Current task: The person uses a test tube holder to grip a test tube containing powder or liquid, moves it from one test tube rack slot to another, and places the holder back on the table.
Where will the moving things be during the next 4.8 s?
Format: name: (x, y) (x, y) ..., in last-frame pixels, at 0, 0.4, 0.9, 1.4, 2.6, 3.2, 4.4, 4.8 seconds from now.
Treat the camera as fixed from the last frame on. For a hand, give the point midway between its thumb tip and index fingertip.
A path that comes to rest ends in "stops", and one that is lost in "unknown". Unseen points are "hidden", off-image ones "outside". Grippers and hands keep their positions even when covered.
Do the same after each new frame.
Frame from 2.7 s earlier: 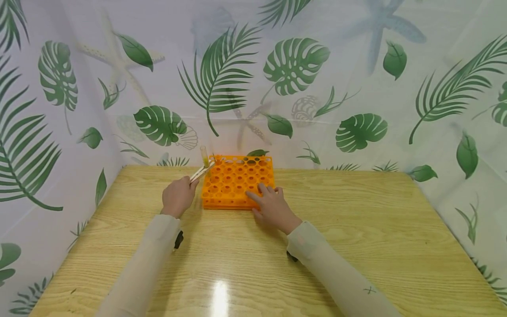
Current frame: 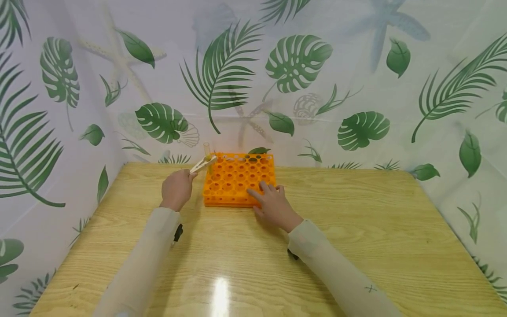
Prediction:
wooden test tube holder: (203, 165) (202, 163) (203, 161) (202, 157) (200, 151) (200, 149) (188, 147) (181, 153)
left hand: (207, 179) (206, 177) (207, 175) (206, 173) (204, 167) (203, 165) (194, 165) (187, 171)

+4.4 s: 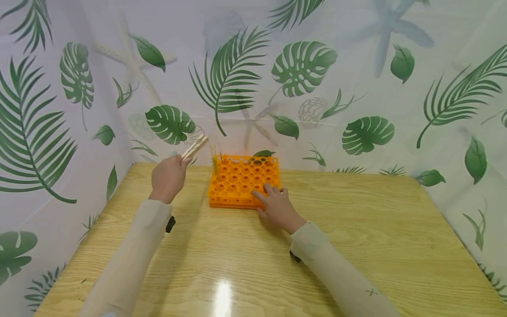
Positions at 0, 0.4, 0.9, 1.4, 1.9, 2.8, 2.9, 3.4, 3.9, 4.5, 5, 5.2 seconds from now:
wooden test tube holder: (195, 148) (188, 154) (182, 161) (182, 171) (179, 175) (182, 184) (182, 185) (186, 195) (187, 199) (188, 203) stops
left hand: (200, 166) (194, 171) (189, 178) (188, 185) (189, 182) (190, 189) (191, 191) (194, 198) (194, 202) (195, 206) (194, 209) (195, 210)

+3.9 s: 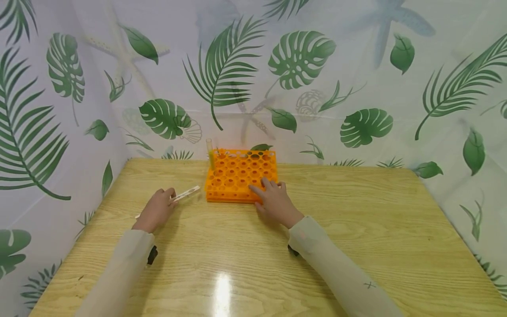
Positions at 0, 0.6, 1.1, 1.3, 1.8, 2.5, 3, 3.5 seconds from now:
wooden test tube holder: (184, 195) (185, 199) (185, 202) stops
left hand: (191, 198) (192, 202) (192, 205) (192, 206) (191, 208) (191, 209) (194, 205) (199, 196)

